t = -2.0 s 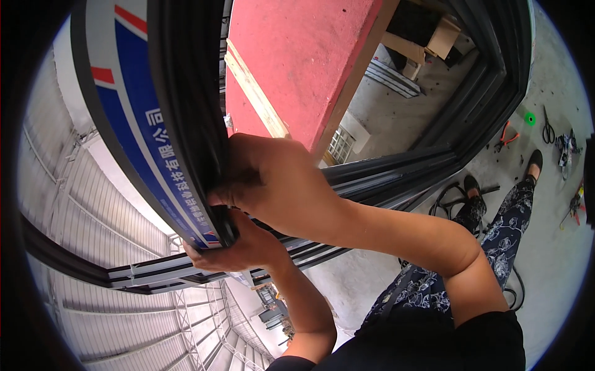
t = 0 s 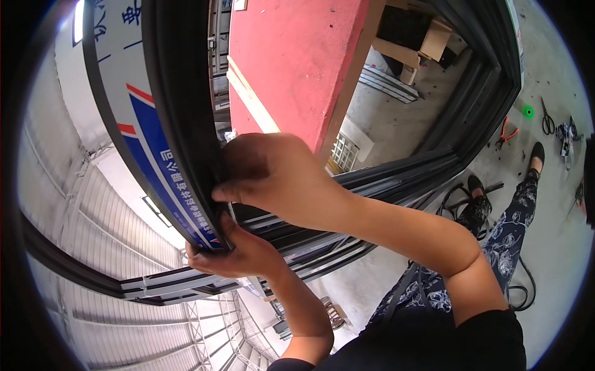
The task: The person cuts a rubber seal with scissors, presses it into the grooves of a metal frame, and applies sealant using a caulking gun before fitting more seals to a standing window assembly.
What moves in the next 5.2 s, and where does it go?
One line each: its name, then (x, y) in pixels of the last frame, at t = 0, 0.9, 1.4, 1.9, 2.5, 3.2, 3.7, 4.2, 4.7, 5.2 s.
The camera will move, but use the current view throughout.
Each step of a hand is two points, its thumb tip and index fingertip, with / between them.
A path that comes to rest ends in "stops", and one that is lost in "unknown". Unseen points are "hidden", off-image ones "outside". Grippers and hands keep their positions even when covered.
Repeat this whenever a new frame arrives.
dark aluminium window frame: (177, 167) (169, 156) (183, 151) (219, 113) (202, 120) (209, 137) (200, 76) (205, 215) (218, 65) (255, 39)
left hand: (220, 212)/(192, 234) (217, 207)/(193, 232) (225, 193)/(186, 227) (228, 194)/(199, 219) (234, 196)/(195, 221) (231, 211)/(202, 241) (231, 213)/(203, 239) (227, 187)/(187, 221) (225, 202)/(202, 227) (231, 197)/(191, 231)
right hand: (224, 193)/(221, 166) (212, 195)/(210, 174) (223, 194)/(227, 179) (197, 202)/(168, 199) (201, 203)/(185, 204) (203, 216)/(188, 215) (186, 193)/(172, 200) (165, 164)/(161, 169) (184, 188)/(163, 186) (191, 193)/(164, 198)

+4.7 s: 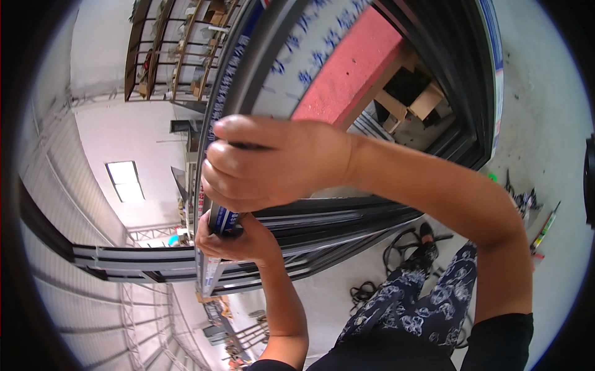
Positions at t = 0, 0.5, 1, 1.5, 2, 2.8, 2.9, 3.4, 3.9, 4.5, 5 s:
dark aluminium window frame: (274, 93) (320, 96) (227, 195) (223, 199) (219, 211) (219, 215) (218, 216) (218, 216) (217, 218) (215, 212) (215, 203)
left hand: (235, 200)/(207, 216) (240, 197)/(200, 218) (230, 206)/(191, 224) (230, 202)/(202, 235) (225, 202)/(202, 243) (221, 209)/(202, 248) (221, 210)/(202, 250) (222, 214)/(198, 246) (227, 209)/(198, 237) (225, 206)/(199, 236) (226, 196)/(199, 230)
right hand: (230, 184)/(217, 178) (239, 189)/(218, 188) (244, 152)/(207, 187) (246, 154)/(222, 178) (245, 174)/(207, 222) (227, 185)/(204, 224) (227, 186)/(205, 223) (226, 189)/(205, 223) (237, 193)/(205, 229) (231, 191)/(214, 203) (233, 176)/(214, 187)

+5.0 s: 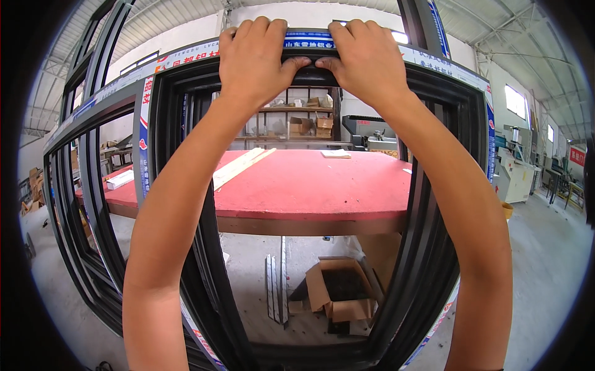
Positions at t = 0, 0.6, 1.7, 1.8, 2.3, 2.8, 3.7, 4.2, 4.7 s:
dark aluminium window frame: (307, 45) (308, 44) (333, 51) (336, 50) (227, 62) (219, 64) (273, 57) (174, 226) (204, 301)
left hand: (302, 57)/(281, 29) (306, 58)/(278, 26) (318, 60)/(294, 30) (317, 62)/(294, 29) (304, 72)/(303, 24) (296, 65)/(296, 28) (195, 74)/(190, 37) unknown
right hand: (323, 61)/(338, 40) (335, 60)/(343, 39) (381, 68)/(386, 41) (387, 67)/(390, 41) (348, 73)/(350, 30) (351, 72)/(344, 30) (336, 68)/(343, 34) (414, 71)/(431, 53) (460, 256)/(480, 244)

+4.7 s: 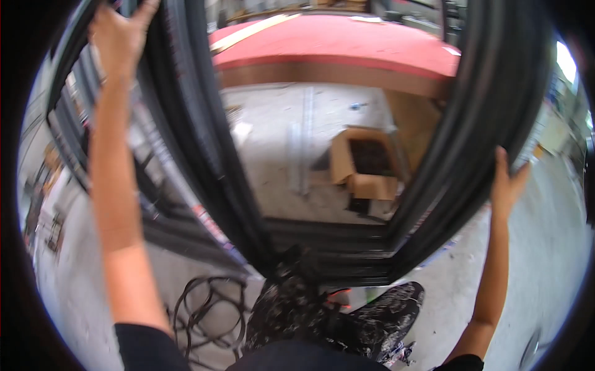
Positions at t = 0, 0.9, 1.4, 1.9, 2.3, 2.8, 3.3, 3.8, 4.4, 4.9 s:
dark aluminium window frame: (200, 167) (274, 220) (259, 221) (248, 221) (229, 210) (233, 179) (196, 99) stops
green roll of wrapping film: hidden hidden (376, 299) (376, 299) (372, 294) (356, 320) (480, 312) hidden hidden hidden
right hand: (504, 148)/(525, 147) (468, 176)/(488, 181) (348, 356)/outside (342, 356)/outside (368, 303)/(372, 305) (357, 324)/(354, 317) outside/(490, 281) unknown

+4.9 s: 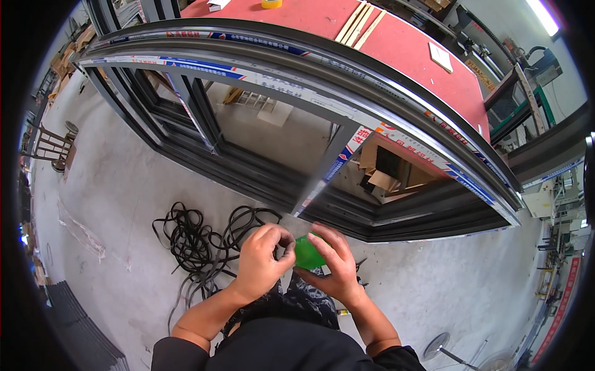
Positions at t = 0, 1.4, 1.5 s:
green roll of wrapping film: (310, 252) (335, 219) (334, 221)
left hand: (292, 246)/(289, 240) (313, 173)/(316, 159) (313, 174)/(316, 160)
right hand: (299, 267)/(310, 236) (342, 214)/(335, 217) (342, 217)/(334, 219)

